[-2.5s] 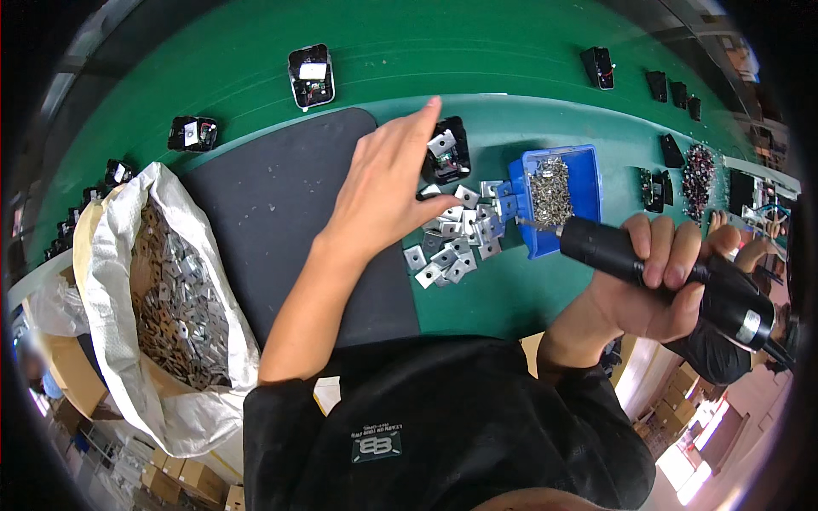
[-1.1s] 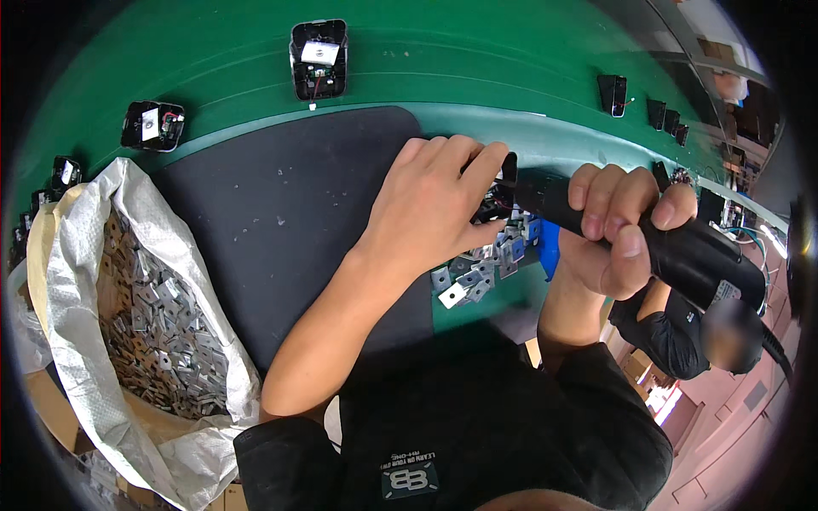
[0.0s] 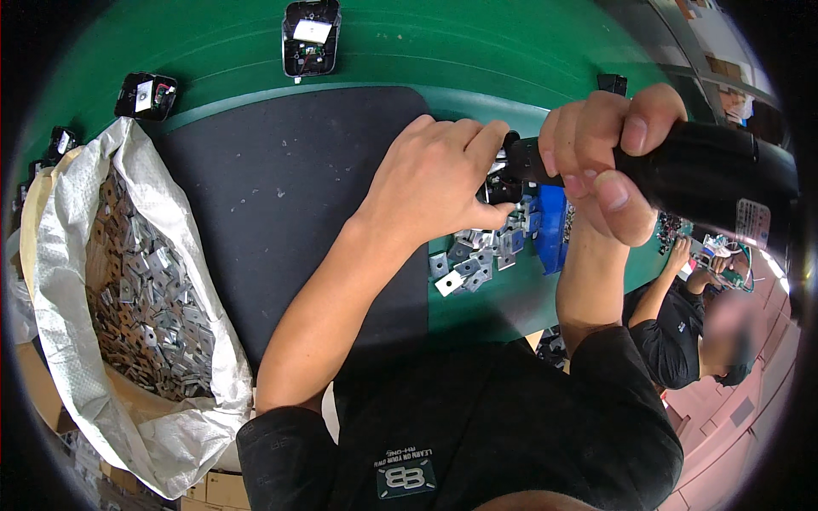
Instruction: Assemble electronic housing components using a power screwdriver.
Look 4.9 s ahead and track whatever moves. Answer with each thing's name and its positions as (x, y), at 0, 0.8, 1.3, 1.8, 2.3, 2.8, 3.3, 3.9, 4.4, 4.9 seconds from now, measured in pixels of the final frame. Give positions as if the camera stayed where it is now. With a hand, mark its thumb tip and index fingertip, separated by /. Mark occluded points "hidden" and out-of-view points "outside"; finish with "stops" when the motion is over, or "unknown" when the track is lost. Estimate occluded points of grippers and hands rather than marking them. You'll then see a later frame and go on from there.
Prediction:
black power screwdriver: (665, 169) (711, 283) (665, 246) (669, 260) (678, 295) (679, 302) (682, 313) stops
black electronic housing: (504, 172) (512, 173) (520, 161) (494, 66) (527, 65) stops
left hand: (498, 207)/(498, 131) (500, 197)/(499, 126) (492, 184)/(490, 106) (461, 88)/(466, 8) (554, 239)/(571, 218) (558, 233)/(576, 224) (555, 242)/(571, 229) (554, 240)/(572, 228) (554, 245)/(566, 235) (551, 242)/(565, 230)
right hand: (595, 198)/(639, 123) (715, 326)/(774, 265) (656, 221)/(682, 204) (661, 245)/(686, 225) (689, 325)/(722, 292) (689, 338)/(720, 306) (693, 355)/(722, 323) (693, 359)/(721, 326) (690, 360)/(720, 321) (689, 363)/(717, 330)

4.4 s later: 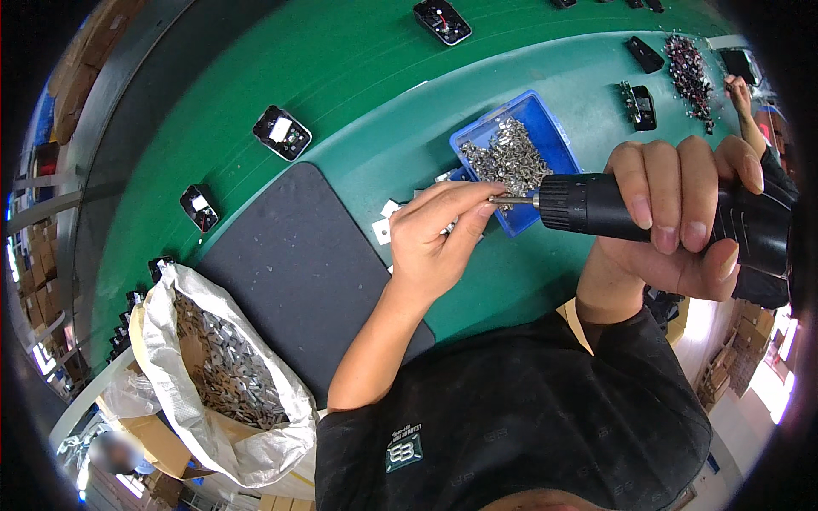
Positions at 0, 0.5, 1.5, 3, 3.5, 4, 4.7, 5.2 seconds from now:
black power screwdriver: (665, 215) (661, 215) (658, 211) (671, 188) (690, 198) (685, 202) (697, 222) (658, 246)
black electronic housing: (442, 20) (442, 20) (442, 20) (442, 20) (442, 20) (393, 31) (384, 48) (443, 200)
square metal plate with hole: hidden hidden hidden (346, 141) (390, 30) (381, 36) (375, 51) (435, 189)
small silver screw: (493, 199) (492, 192) (512, 196) (539, 181) (555, 182) (552, 189) (536, 210) (459, 204)
left hand: (486, 204)/(493, 188) (480, 204)/(485, 184) (418, 211)/(408, 181) (340, 158)/(328, 155) (376, 43)/(366, 38) (378, 40)/(360, 28) (411, 88)/(360, 28) (456, 231)/(436, 145)
right hand: (720, 288)/(749, 185) (717, 297)/(753, 208) (709, 283)/(740, 195) (656, 234)/(668, 155) (654, 269)/(687, 179) (648, 272)/(680, 186) (697, 268)/(718, 165) (704, 333)/(760, 258)

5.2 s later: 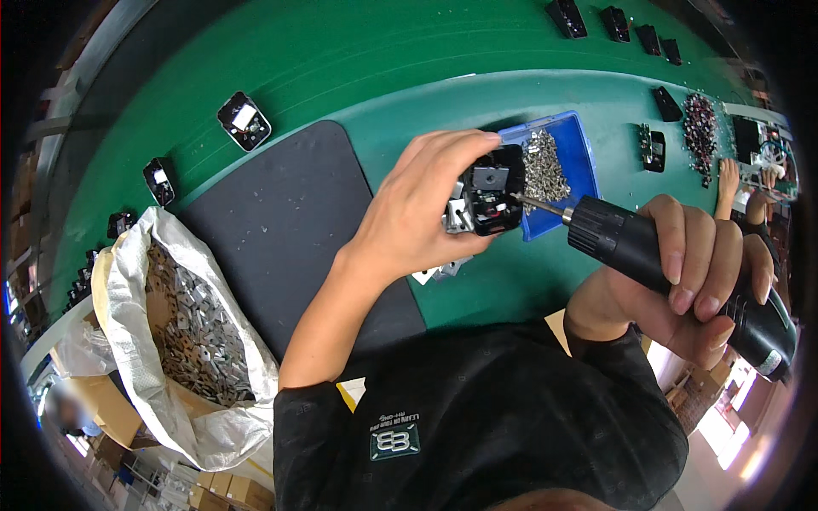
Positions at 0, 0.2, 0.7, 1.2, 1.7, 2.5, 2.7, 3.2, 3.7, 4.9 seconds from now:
black power screwdriver: (684, 268) (675, 279) (668, 294) (655, 305) (683, 273) (665, 191) (676, 209) (665, 213) (667, 209) (682, 233)
black electronic housing: (493, 190) (503, 207) (509, 224) (513, 239) (471, 164) (285, 90) stops
square metal plate with hole: (489, 178) (499, 195) (507, 211) (510, 227) (463, 153) (314, 94) (284, 86) stops
small silver screw: (518, 197) (506, 202) (513, 213) hidden hidden hidden hidden hidden hidden hidden
left hand: (480, 225)/(496, 136) (491, 236)/(514, 156) (498, 246)/(531, 170) (504, 258)/(543, 188) (451, 202)/(465, 121) (403, 110)/(388, 57) (491, 186)/(501, 152) (524, 200)/(531, 183) (527, 198)/(526, 181) (529, 211)/(548, 186)
right hand: (713, 339)/(756, 290) (703, 356)/(752, 304) (688, 356)/(738, 312) (650, 372)/(698, 360) (696, 372)/(754, 343) (671, 192)/(702, 141) (702, 238)/(734, 176) (696, 256)/(725, 196) (702, 245)/(732, 178) (714, 294)/(748, 236)

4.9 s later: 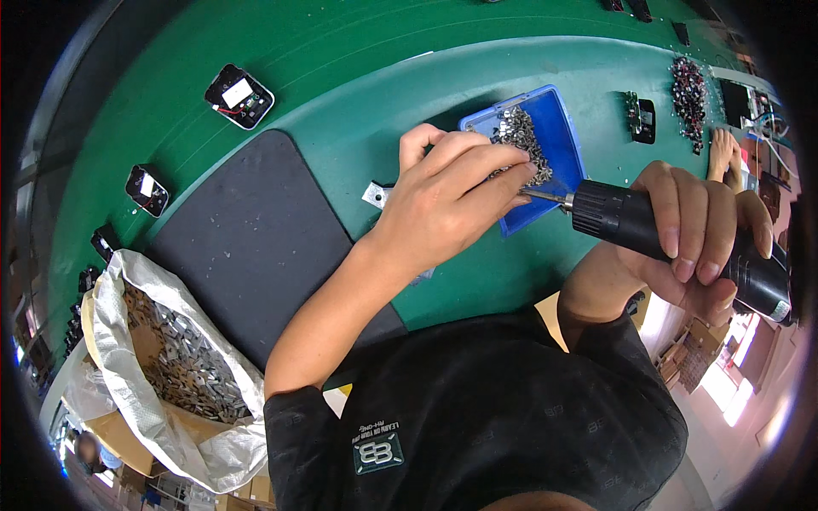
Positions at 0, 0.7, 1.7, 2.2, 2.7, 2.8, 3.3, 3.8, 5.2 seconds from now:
black power screwdriver: (684, 239) (679, 245) (684, 241) (697, 252) (705, 243) (704, 239) (697, 229) (700, 238) (693, 241)
square metal plate with hole: hidden hidden (372, 201) (382, 107) outside outside outside hidden outside
small silver screw: (523, 190) (518, 193) (540, 189) (566, 188) (590, 170) (591, 166) (577, 160) (579, 171) (572, 178)
left hand: (504, 203)/(524, 176) (506, 204)/(512, 183) (374, 215)/(375, 191) (385, 116)/(368, 109) outside outside outside (424, 17)/outside outside
right hand: (716, 313)/(760, 250) (709, 317)/(754, 253) (699, 305)/(748, 246) (692, 309)/(742, 262) (689, 294)/(738, 255) (687, 287)/(738, 250) (677, 282)/(730, 239) (676, 290)/(729, 242) (668, 292)/(720, 239)

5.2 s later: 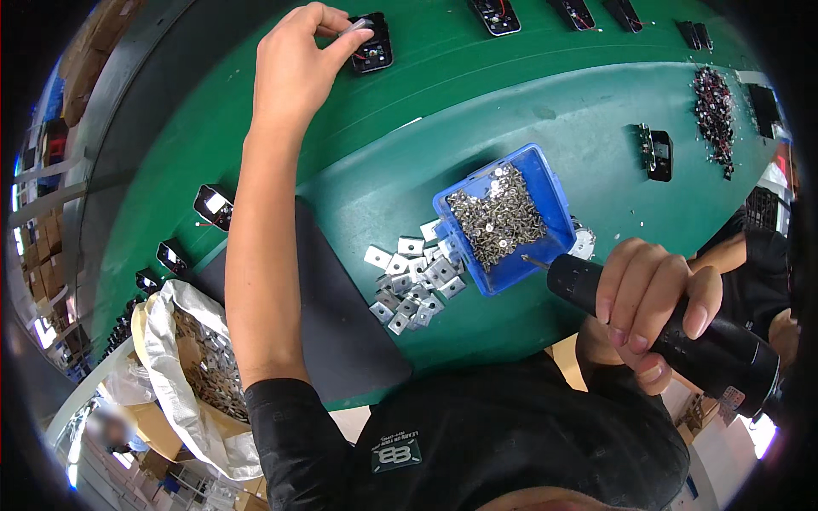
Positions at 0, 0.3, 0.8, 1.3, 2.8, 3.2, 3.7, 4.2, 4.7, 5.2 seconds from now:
black power screwdriver: (662, 323) (667, 322) (661, 321) (655, 319) (566, 411) (564, 400) (559, 390) (551, 391) (549, 387) (522, 416)
black electronic housing: (371, 43) (371, 43) (361, 46) (355, 49) (431, 311) (429, 312) (427, 308) (424, 308) (420, 308) (417, 322)
square metal plate with hole: (359, 26) (364, 35) (365, 41) (356, 42) (392, 328) (394, 325) (396, 317) (398, 313) (399, 309) hidden
small silver screw: (525, 257) (529, 253) (521, 254) (513, 255) (419, 315) (420, 308) (418, 304) (414, 306) (413, 304) hidden
left hand: (359, 30)/(346, 21) (357, 37)/(347, 32) (359, 40)/(347, 29) (351, 41)/(330, 31) (458, 318)/(449, 260) (453, 313)/(444, 258) (454, 310)/(446, 251) (454, 312)/(449, 244) (455, 311)/(453, 242) (456, 314)/(453, 262)

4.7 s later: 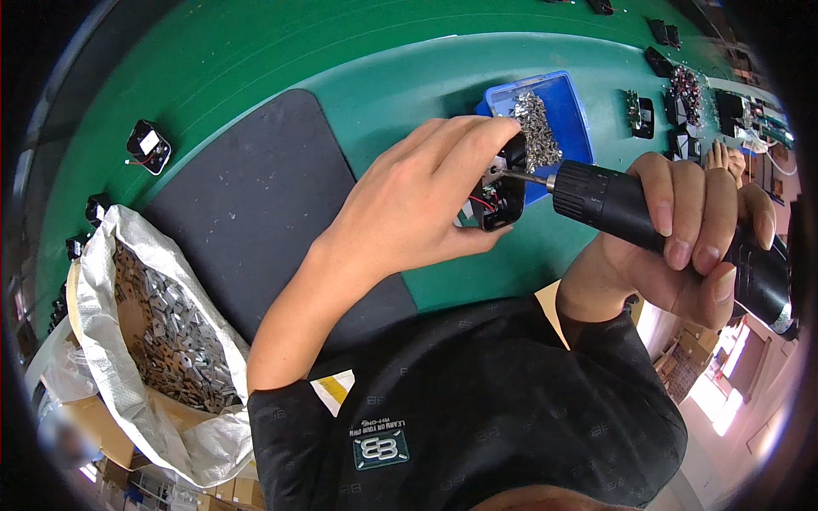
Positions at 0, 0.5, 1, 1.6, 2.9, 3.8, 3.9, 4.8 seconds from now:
black power screwdriver: (670, 225) (666, 251) (681, 263) (647, 119) (679, 162) (671, 167) (674, 168) (671, 215)
black electronic housing: (500, 183) (506, 194) (485, 158) (251, 46) stops
black electronic housing: outside outside outside outside outside outside (390, 15) (404, 97)
square metal plate with hole: (495, 169) hidden hidden (252, 40) stops
square metal plate with hole: hidden hidden hidden (393, 167) outside outside outside (403, 90)
left hand: (493, 220)/(522, 124) (495, 223)/(530, 138) (460, 192)/(492, 101) (288, 67)/(258, 5) outside outside (390, 0)/outside (479, 206)/(478, 169)
right hand: (716, 304)/(763, 243) (694, 336)/(744, 307) (702, 360)/(752, 336) (631, 118)/(659, 62) (679, 195)/(707, 141) (654, 205)/(689, 149) (671, 208)/(703, 151) (715, 283)/(748, 221)

